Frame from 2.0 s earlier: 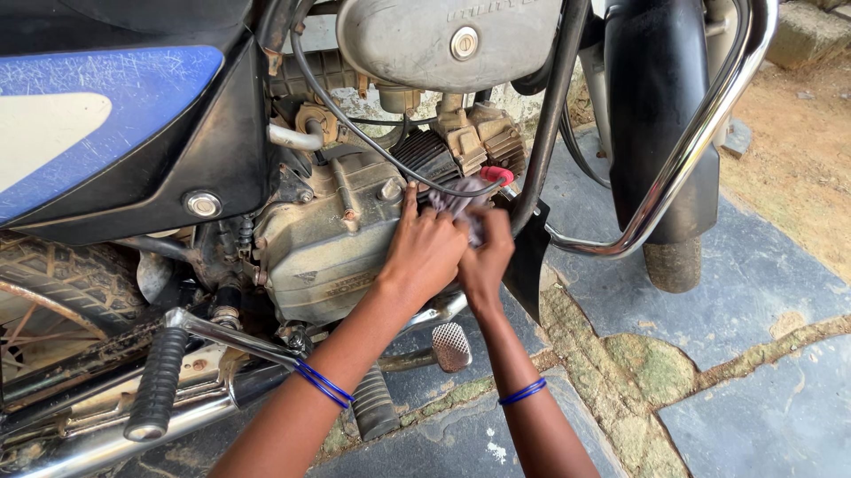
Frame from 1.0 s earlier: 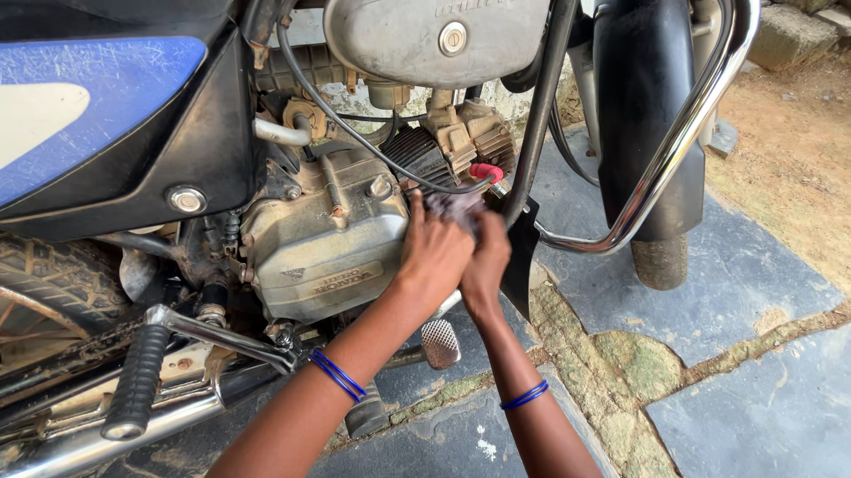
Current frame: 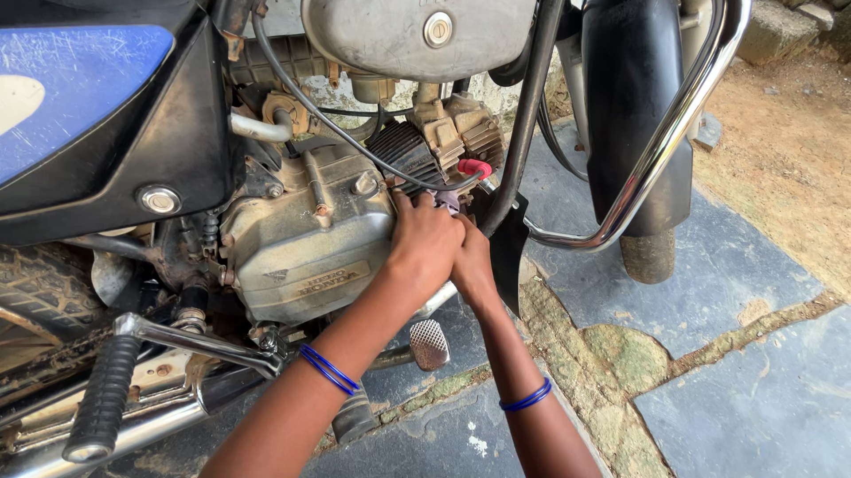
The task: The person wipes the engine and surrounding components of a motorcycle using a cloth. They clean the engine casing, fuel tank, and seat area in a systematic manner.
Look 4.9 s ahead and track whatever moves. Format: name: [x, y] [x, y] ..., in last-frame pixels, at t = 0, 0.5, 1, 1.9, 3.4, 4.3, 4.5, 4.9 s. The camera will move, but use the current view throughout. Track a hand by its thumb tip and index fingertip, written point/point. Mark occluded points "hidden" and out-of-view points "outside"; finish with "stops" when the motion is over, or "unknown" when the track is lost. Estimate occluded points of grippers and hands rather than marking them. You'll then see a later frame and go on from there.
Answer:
greyish-purple cloth: [441, 202] [434, 205] [433, 191] [429, 174] [513, 114] [470, 177] [453, 193] [454, 174]
left hand: [444, 247]/[441, 238] [443, 268]/[438, 221] [424, 284]/[417, 248] [430, 263]/[420, 230] [493, 241]/[504, 164] [443, 256]/[457, 193] [442, 246]/[435, 198] [440, 237]/[430, 205]
right hand: [442, 228]/[455, 211] [429, 230]/[443, 209] [426, 222]/[431, 193] [419, 218]/[424, 189] [513, 158]/[524, 114] [448, 216]/[456, 204] [427, 232]/[443, 207] [430, 216]/[439, 200]

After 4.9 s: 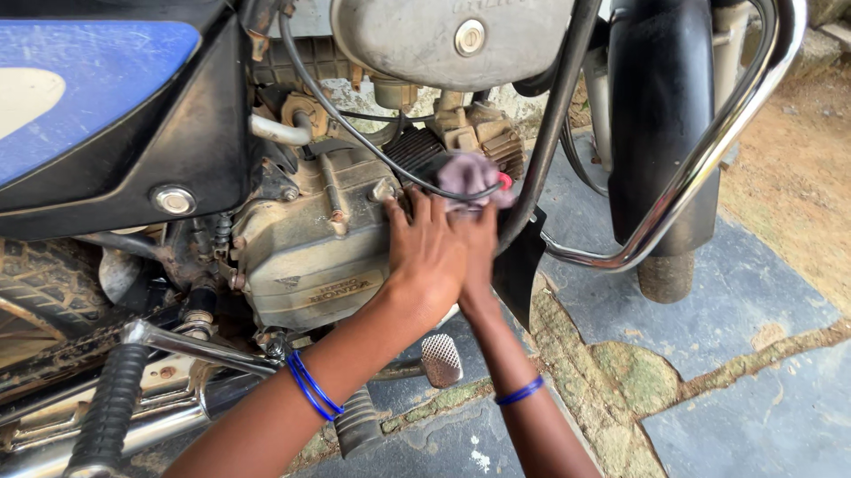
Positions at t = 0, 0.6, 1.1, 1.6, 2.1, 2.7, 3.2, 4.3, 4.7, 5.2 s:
greyish-purple cloth: [469, 181] [467, 181] [467, 203] [512, 246] [513, 207] [576, 44] [521, 188] [469, 240] [486, 210] [436, 218]
left hand: [452, 246]/[443, 211] [441, 242]/[448, 185] [446, 277]/[433, 259] [496, 280]/[490, 205] [481, 264]/[479, 234] [517, 249]/[510, 227] [490, 255]/[486, 181] [449, 272]/[457, 251] [464, 286]/[470, 259] [426, 285]/[430, 279]
right hand: [441, 222]/[451, 206] [445, 227]/[453, 198] [458, 234]/[468, 202] [517, 224]/[510, 203] [512, 222]/[529, 189] [578, 24]/[633, 18] [522, 197]/[552, 193] [468, 257]/[463, 236] [507, 232]/[527, 206] [434, 258]/[443, 227]

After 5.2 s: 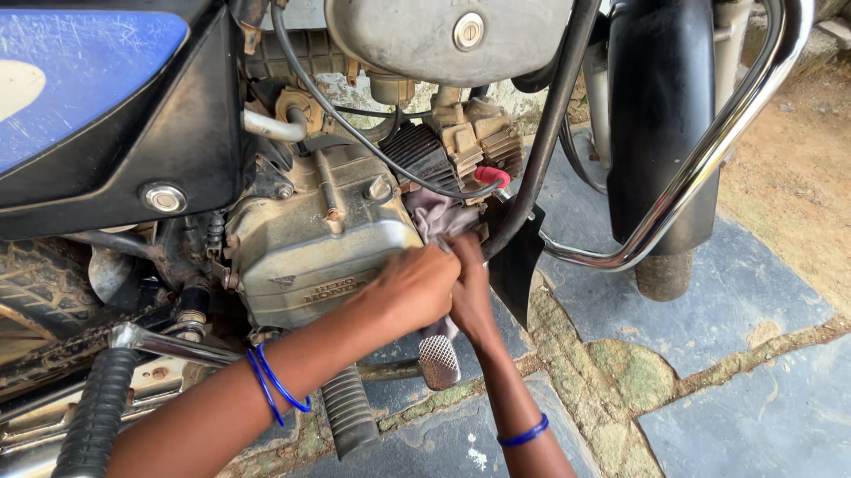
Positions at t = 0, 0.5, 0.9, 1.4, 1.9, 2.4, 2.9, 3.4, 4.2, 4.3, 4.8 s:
greyish-purple cloth: [441, 220] [470, 206] [468, 211] [471, 224] [448, 213] [465, 199] [470, 220] [478, 218] [474, 212] [473, 210] [500, 214]
left hand: [431, 288]/[435, 282] [435, 297]/[463, 225] [451, 311]/[457, 231] [468, 313]/[460, 235] [436, 310]/[437, 304] [453, 259]/[450, 236] [453, 258]/[455, 238] [451, 264]/[455, 244] [447, 252]/[447, 234] [448, 251]/[446, 236] [461, 247]/[461, 238]
right hand: [439, 261]/[448, 230] [446, 241]/[475, 209] [471, 235]/[487, 200] [497, 239]/[491, 224] [445, 262]/[440, 233] [451, 242]/[476, 203] [471, 230]/[496, 204] [477, 242]/[485, 219] [460, 224]/[494, 192] [455, 224]/[480, 194] [490, 233]/[511, 218]

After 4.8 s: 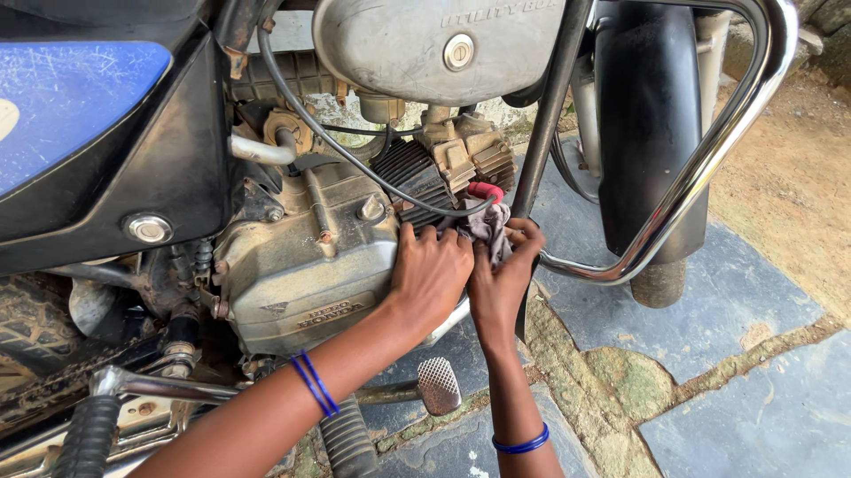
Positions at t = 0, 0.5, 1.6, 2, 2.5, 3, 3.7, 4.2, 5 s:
greyish-purple cloth: [489, 226] [493, 226] [498, 210] [480, 209] [483, 218] [489, 208] [474, 219] [446, 261] [466, 245]
left hand: [452, 261]/[451, 251] [461, 250]/[461, 239] [458, 256]/[464, 226] [462, 248]/[469, 200] [453, 256]/[458, 222] [463, 244]/[463, 211] [447, 265]/[449, 245] [437, 310]/[457, 262] [454, 289]/[470, 268]
right hand: [480, 245]/[500, 229] [481, 250]/[510, 213] [478, 244]/[500, 216] [477, 209]/[479, 191] [464, 228]/[473, 209] [476, 220]/[498, 193] [461, 232]/[469, 216] [455, 275]/[442, 266] [471, 275]/[469, 254]

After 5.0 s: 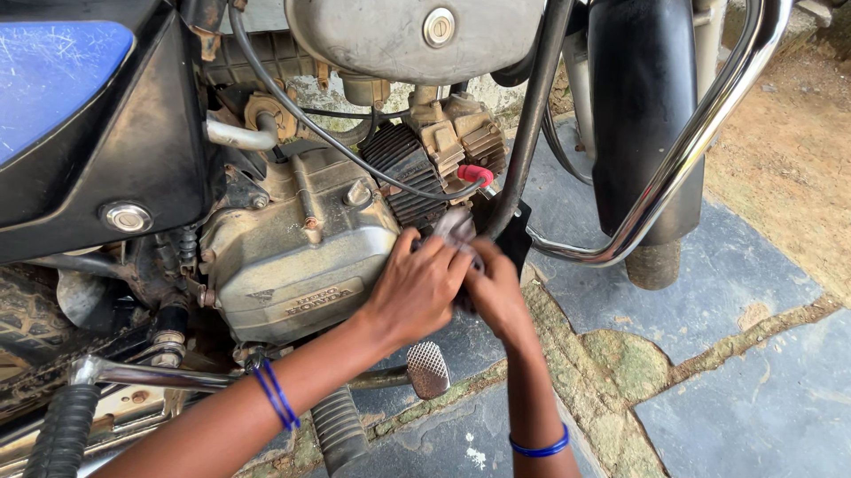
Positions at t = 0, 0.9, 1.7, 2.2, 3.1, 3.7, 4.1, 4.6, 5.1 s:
greyish-purple cloth: [455, 232] [467, 212] [434, 224] [447, 216] [430, 213] [428, 199] [414, 185] [422, 206] [423, 221]
left hand: [442, 277]/[459, 256] [444, 260]/[451, 238] [423, 282]/[431, 252] [423, 263]/[425, 239] [420, 267]/[421, 244] [420, 262]/[423, 240] [419, 256]/[415, 239] [421, 268]/[427, 244] [420, 275]/[430, 244]
right hand: [460, 263]/[459, 242] [452, 246]/[471, 225] [432, 262]/[427, 250] [426, 250]/[445, 215] [419, 253]/[427, 211] [419, 248]/[430, 210] [409, 235]/[413, 189] [424, 245]/[424, 201] [420, 246]/[421, 214]

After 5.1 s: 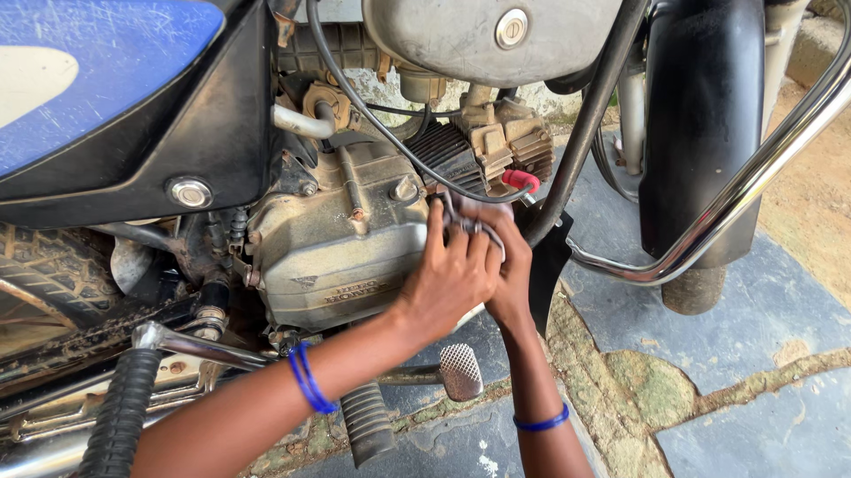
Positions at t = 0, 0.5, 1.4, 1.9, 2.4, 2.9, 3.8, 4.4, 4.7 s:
greyish-purple cloth: [468, 219] [484, 224] [481, 219] [487, 204] [501, 197] [600, 113] [517, 183] [537, 117] [498, 111]
left hand: [459, 273]/[472, 243] [475, 271]/[480, 250] [465, 253]/[476, 232] [471, 247]/[478, 232] [483, 248]/[493, 229] [563, 177]/[575, 156] [469, 133]/[476, 129] [450, 144]/[453, 133] [461, 152]/[460, 148]
right hand: [463, 245]/[467, 213] [471, 253]/[473, 229] [469, 238]/[477, 222] [473, 239]/[514, 198] [493, 230]/[517, 195] [584, 151]/[604, 113] [498, 118]/[518, 109] [491, 153]/[502, 81] [502, 144]/[496, 94]

